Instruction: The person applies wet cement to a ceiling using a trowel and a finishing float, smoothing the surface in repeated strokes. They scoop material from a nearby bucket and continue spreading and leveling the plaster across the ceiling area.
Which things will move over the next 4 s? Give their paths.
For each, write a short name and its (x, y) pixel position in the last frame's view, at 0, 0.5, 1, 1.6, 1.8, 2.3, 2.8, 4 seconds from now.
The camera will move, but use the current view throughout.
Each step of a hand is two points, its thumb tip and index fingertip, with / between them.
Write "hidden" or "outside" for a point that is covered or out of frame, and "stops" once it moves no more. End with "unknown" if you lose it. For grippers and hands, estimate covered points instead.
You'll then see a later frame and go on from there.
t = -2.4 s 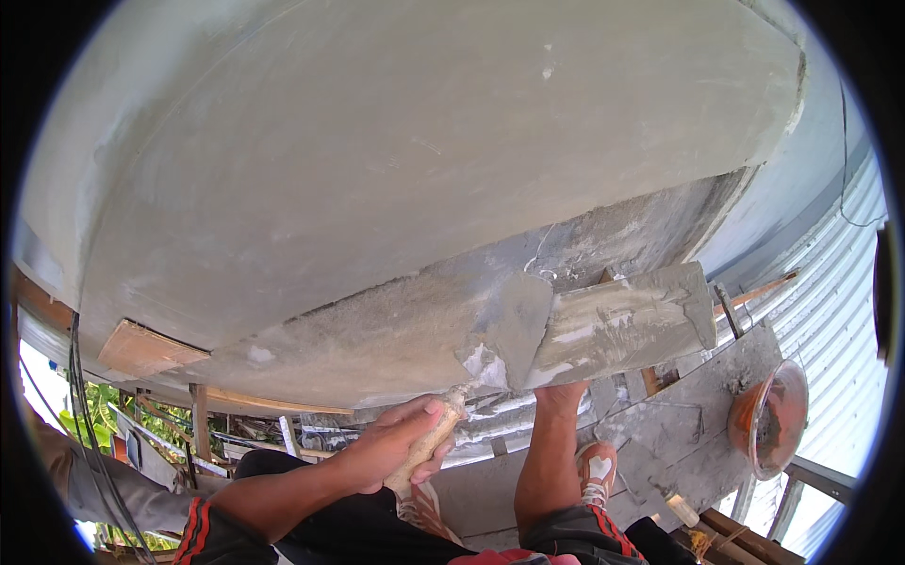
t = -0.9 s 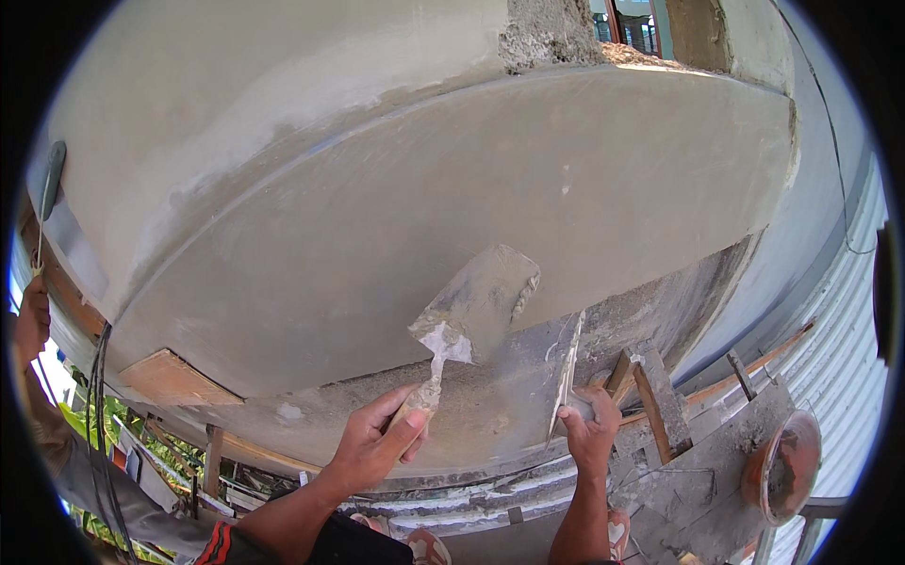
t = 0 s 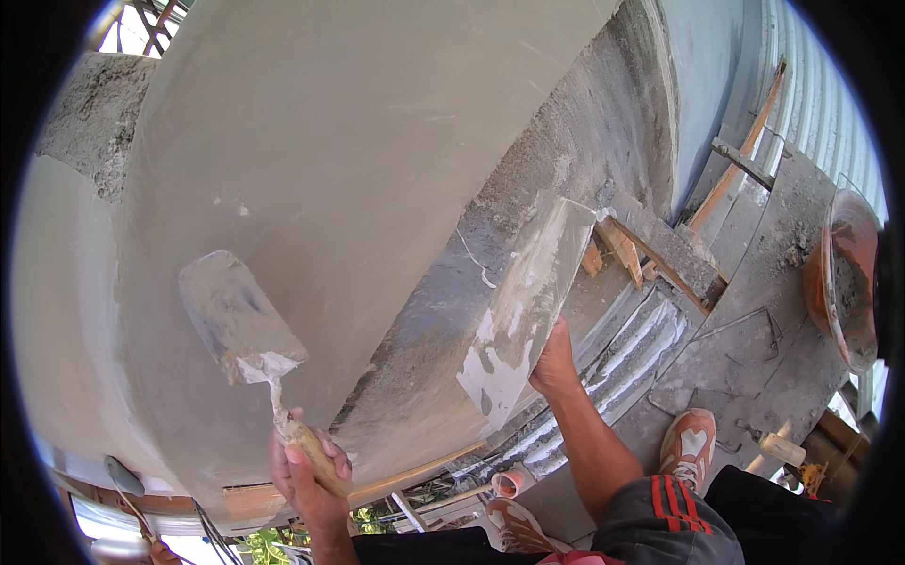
wooden-handled trowel: (260, 356) (287, 343) (280, 367) (254, 377) (253, 386) (263, 393) (276, 389) (299, 380)
rectangular finishing float: (529, 311) (480, 269) (467, 258) (451, 294) (445, 293) (458, 324) (450, 373) (450, 270)
left hand: (283, 446)/(296, 410) (304, 435)/(317, 402) (299, 464)/(317, 429) (272, 471)/(289, 432) (270, 475)/(288, 437) (277, 477)/(296, 443) (289, 483)/(311, 445) (306, 480)/(335, 442)
right hand: (528, 305)/(515, 297) (479, 297)/(504, 283) (472, 291)/(496, 273) (453, 293)/(435, 286) (445, 287)/(427, 281) (451, 325)/(441, 318) (450, 371)/(446, 372) (474, 285)/(484, 259)

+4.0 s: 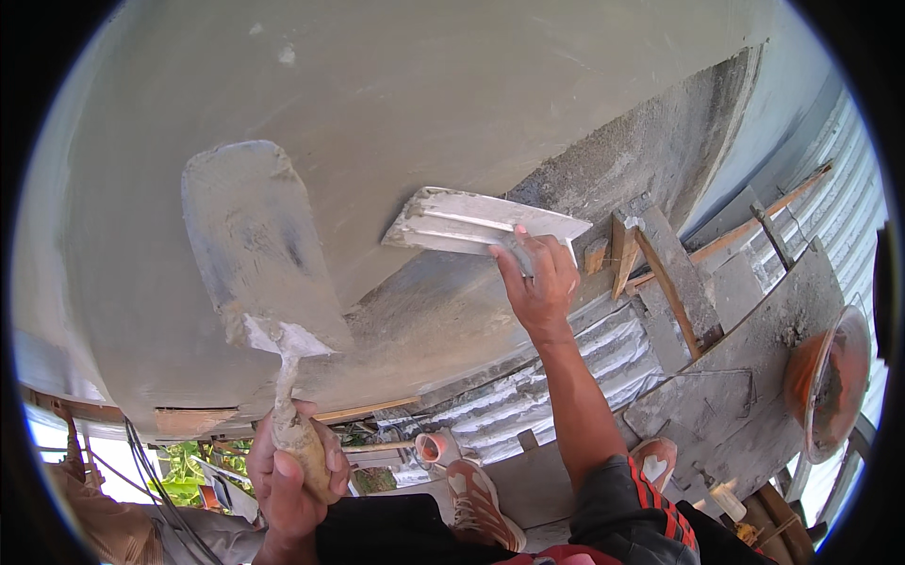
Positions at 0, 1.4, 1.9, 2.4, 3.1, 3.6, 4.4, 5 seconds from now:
wooden-handled trowel: (279, 318) (295, 303) (228, 322) (206, 360) (214, 349) (427, 372) (401, 307) (314, 279)
rectangular finishing float: (481, 226) (635, 127) (474, 220) (554, 183) (358, 346) (615, 307) (546, 314) (551, 311)
left hand: (273, 458)/(308, 403) (280, 449)/(316, 393) (232, 461)/(263, 404) (216, 479)/(241, 427) (220, 479)/(252, 422) (379, 445)/(420, 440) (388, 422)/(394, 383) (304, 402)/(332, 358)
right hand: (500, 251)/(524, 227) (626, 145)/(650, 154) (470, 257)/(501, 243) (550, 193)/(563, 197) (371, 364)/(387, 345) (611, 306)/(573, 266) (565, 325)/(575, 314) (569, 310)/(546, 319)

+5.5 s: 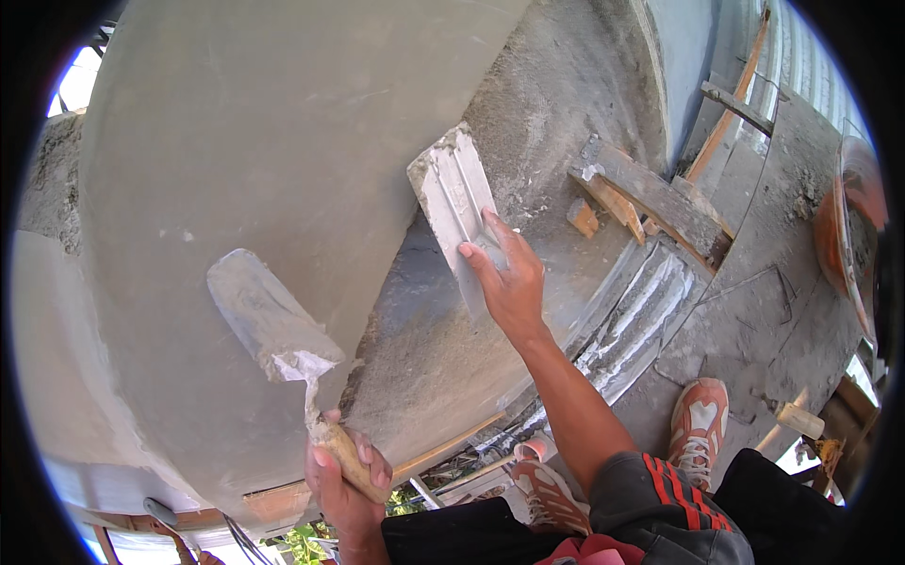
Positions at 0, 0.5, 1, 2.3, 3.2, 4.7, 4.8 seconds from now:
wooden-handled trowel: (294, 356) (297, 359) (296, 362) (283, 381) (291, 381) (324, 346) (325, 345)
rectangular finishing float: (461, 215) (472, 189) (440, 218) (452, 234) (437, 229) (503, 154) (499, 143)
left hand: (307, 450)/(332, 412) (305, 454)/(332, 417) (303, 458)/(332, 420) (289, 468)/(315, 435) (295, 468)/(323, 437) (316, 448)/(350, 412) (317, 449)/(351, 412)
right hand: (465, 247)/(489, 209) (474, 226)/(496, 188) (460, 255)/(473, 218) (454, 223)/(434, 227) (460, 265)/(475, 227) (508, 185)/(526, 155) (508, 170)/(526, 140)

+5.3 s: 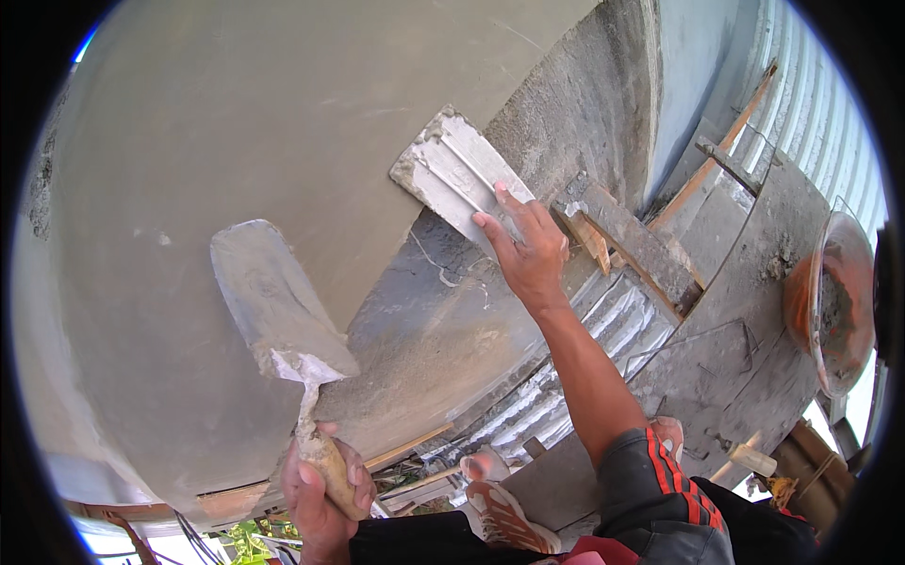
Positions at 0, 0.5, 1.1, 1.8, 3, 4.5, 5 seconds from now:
wooden-handled trowel: (300, 353) (272, 355) (256, 366) (265, 369) (291, 344) (425, 213) (599, 121)
rectangular finishing float: (464, 184) (503, 219) (411, 284) (499, 264) (487, 304) (522, 151) (633, 236)
left hand: (293, 466)/(327, 424) (269, 461)/(301, 422) (257, 466)/(285, 429) (263, 473)/(294, 435) (275, 473)/(320, 420) (416, 332)/(432, 302) (596, 255)/(564, 215)
right hand: (490, 201)/(513, 170) (531, 199)/(499, 203) (435, 264)/(408, 274) (497, 266)/(494, 268) (510, 330)/(517, 285) (553, 174)/(566, 155) (642, 246)/(633, 244)

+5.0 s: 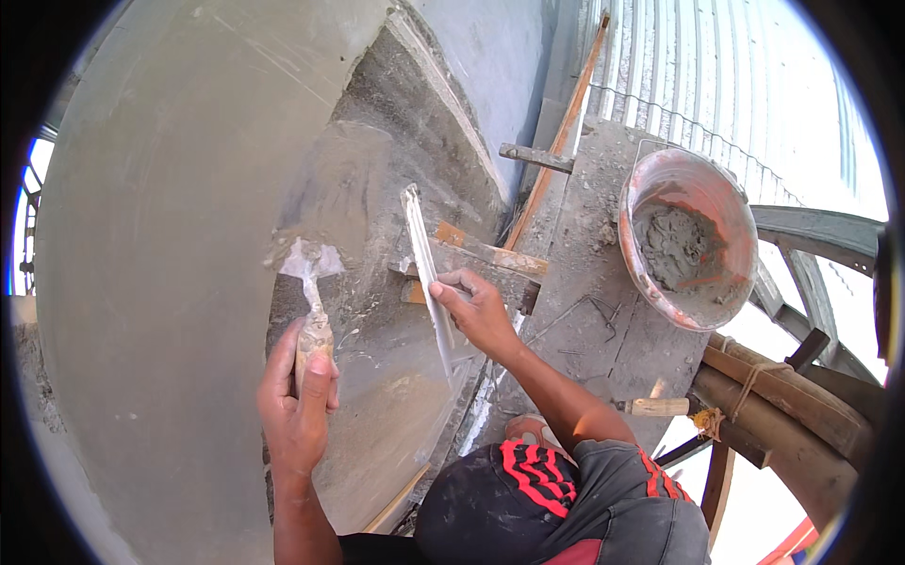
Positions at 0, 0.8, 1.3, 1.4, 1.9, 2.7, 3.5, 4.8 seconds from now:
wooden-handled trowel: (314, 251) (680, 242) (691, 324) (706, 331) (623, 197) (286, 244) hidden (136, 206)
rectangular finishing float: (428, 282) (478, 292) (462, 295) (467, 293) (550, 314) (432, 296) (319, 225) (312, 223)
orange cement bucket: (687, 240) (681, 241) (700, 318) (695, 329) stops
left hand: (328, 356)/(321, 324) (653, 280)/(643, 276) (674, 322)/(655, 319) (692, 330)/(672, 329) (544, 249)/(554, 228) (276, 342)/(275, 304) unknown
right hand: (433, 290)/(436, 285) (496, 322)/(497, 292) (492, 331)/(492, 309) (496, 333)/(497, 313) (562, 306)/(554, 298) (459, 313)/(460, 274) (335, 252)/(344, 229) (333, 249)/(338, 221)

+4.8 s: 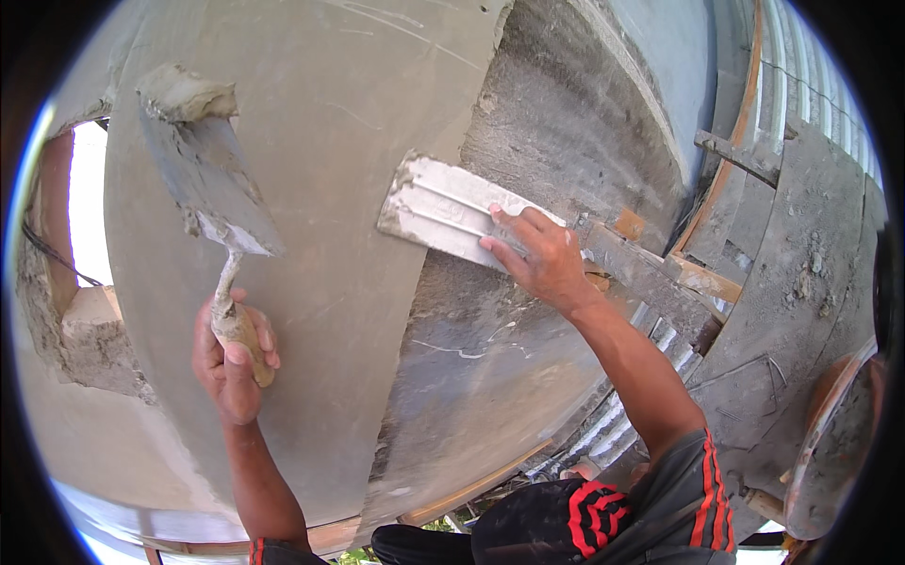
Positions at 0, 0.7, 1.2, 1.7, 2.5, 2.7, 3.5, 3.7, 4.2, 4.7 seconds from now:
wooden-handled trowel: (229, 219) (288, 197) (252, 197) (251, 201) (244, 204) (242, 204) (240, 202) (234, 212) (237, 200) (225, 217)
rectangular finishing float: (467, 215) (449, 172) (521, 182) (494, 182) (476, 170) (523, 130) (535, 113) (471, 172) (506, 141) (505, 251)
left hand: (229, 344)/(239, 286) (278, 311)/(266, 271) (248, 316)/(251, 270) (247, 319)/(251, 271) (242, 324)/(245, 275) (240, 325)/(244, 274) (240, 327)/(243, 275) (238, 333)/(243, 282) (236, 325)/(242, 275) (229, 332)/(232, 279)
right hand: (492, 248)/(499, 214) (515, 224)/(522, 162) (533, 210)/(545, 182) (516, 212)/(524, 184) (510, 203)/(518, 178) (530, 164)/(543, 139) (539, 144)/(551, 125) (510, 186)/(521, 159) (508, 195)/(520, 167) (520, 230)/(494, 231)

